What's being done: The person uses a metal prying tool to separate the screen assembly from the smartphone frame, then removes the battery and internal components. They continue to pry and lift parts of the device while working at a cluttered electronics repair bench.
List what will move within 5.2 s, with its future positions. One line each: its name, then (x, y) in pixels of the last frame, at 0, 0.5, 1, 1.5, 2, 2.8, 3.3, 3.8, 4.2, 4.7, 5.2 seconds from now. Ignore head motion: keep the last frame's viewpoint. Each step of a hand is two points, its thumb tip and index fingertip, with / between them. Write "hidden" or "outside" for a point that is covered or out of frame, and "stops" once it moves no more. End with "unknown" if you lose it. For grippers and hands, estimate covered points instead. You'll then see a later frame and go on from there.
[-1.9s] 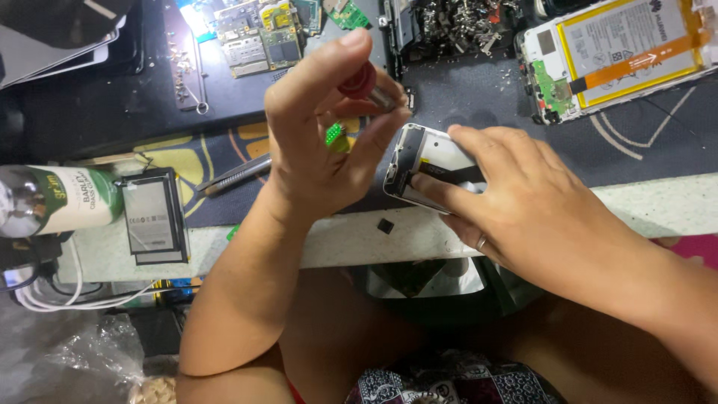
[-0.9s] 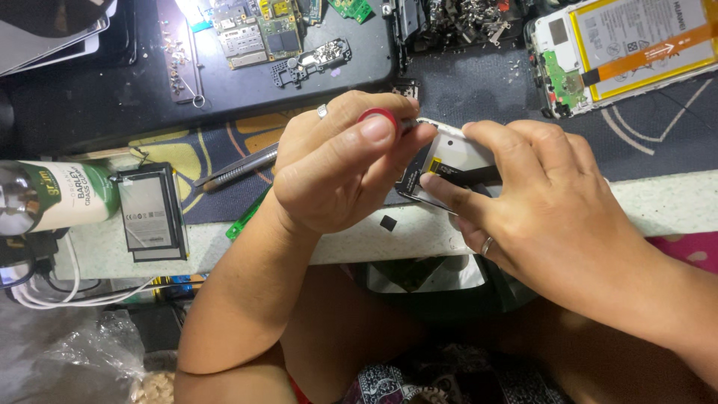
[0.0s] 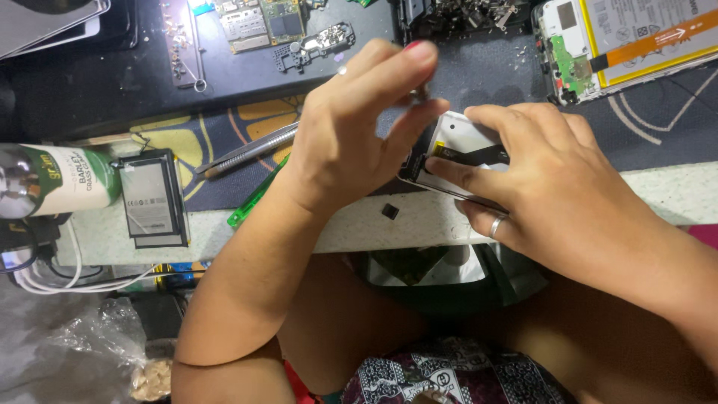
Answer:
red-capped metal precision screwdriver: (421, 81) (374, 94) (419, 102) (423, 104) (396, 102) (409, 94) (422, 92) (433, 82) (392, 75) (331, 65) (384, 95)
left hand: (433, 99)/(413, 53) (403, 104)/(350, 57) (425, 121)/(429, 74) (424, 126)/(427, 85) (427, 111)/(394, 74) (434, 107)/(403, 61) (437, 108)/(426, 65) (424, 116)/(438, 83) (429, 135)/(444, 97) (371, 78)/(277, 18) (409, 114)/(385, 71)
right hand: (475, 219)/(435, 172) (472, 214)/(437, 164) (476, 216)/(439, 167) (476, 213)/(440, 162) (465, 203)/(432, 158) (466, 199)/(434, 156) (473, 201)/(434, 156) (469, 201)/(432, 154) (472, 204)/(440, 159) (451, 205)/(433, 149) (458, 207)/(436, 152)

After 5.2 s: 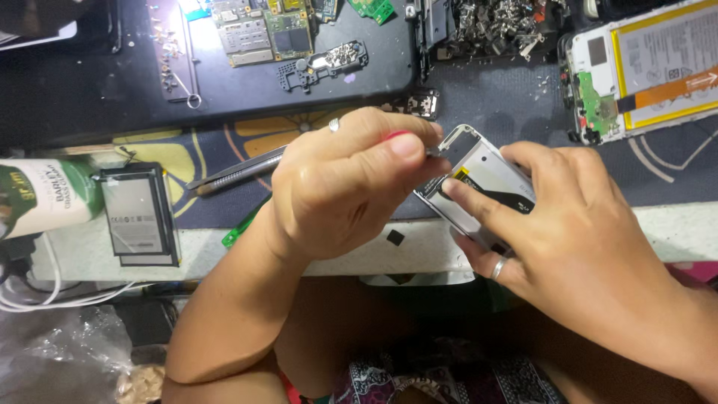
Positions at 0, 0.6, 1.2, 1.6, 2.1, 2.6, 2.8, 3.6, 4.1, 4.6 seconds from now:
red-capped metal precision screwdriver: (415, 146) (434, 150) (448, 165) (443, 141) (391, 137) (221, 224) (200, 157) (244, 102) (254, 100) (252, 100)
opened white smartphone with black flex cable: (480, 193) (482, 190) (487, 187) (483, 184) (472, 192) (447, 133) (423, 112) (407, 115) (408, 110) (407, 109)
left hand: (437, 160)/(425, 130) (436, 163)/(453, 138) (430, 181)/(470, 165) (434, 160)/(456, 131) (409, 143)/(414, 119) (279, 184)/(205, 187) (243, 137)/(118, 141) (289, 100)/(213, 96) (294, 98)/(238, 91) (293, 103)/(225, 89)
right hand: (472, 244)/(454, 188) (473, 248)/(453, 187) (479, 250)/(453, 191) (480, 250)/(455, 192) (477, 249)/(441, 203) (450, 199)/(417, 140) (424, 174)/(387, 113) (407, 174)/(368, 116) (408, 174)/(369, 113) (406, 171)/(369, 109)

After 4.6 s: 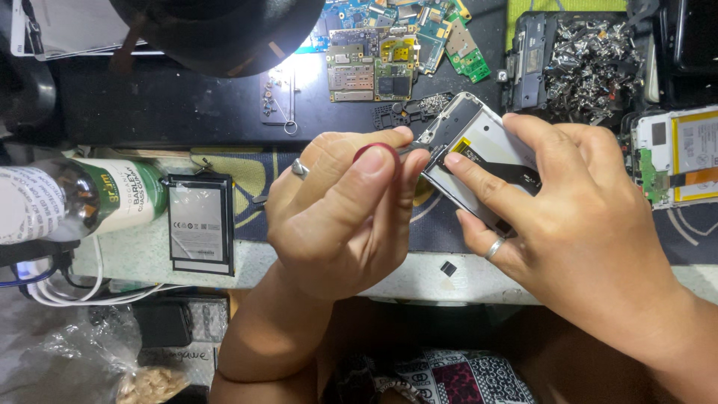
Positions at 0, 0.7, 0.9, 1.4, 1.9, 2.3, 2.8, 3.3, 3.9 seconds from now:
red-capped metal precision screwdriver: (398, 151) (416, 158) (420, 152) (422, 150) (419, 159) (426, 150) (461, 182) (537, 229) hidden
opened white smartphone with black flex cable: (484, 163) (485, 162) (485, 162) (486, 162) (486, 160) (486, 163) (503, 197) (505, 231) (507, 235)
left hand: (424, 156)/(390, 143) (439, 163)/(414, 147) (437, 154)/(414, 140) (436, 152)/(417, 143) (440, 165)/(419, 150) (451, 155)/(429, 137) (474, 194)/(478, 180) (512, 240)/(561, 248) (511, 245)/(544, 234)

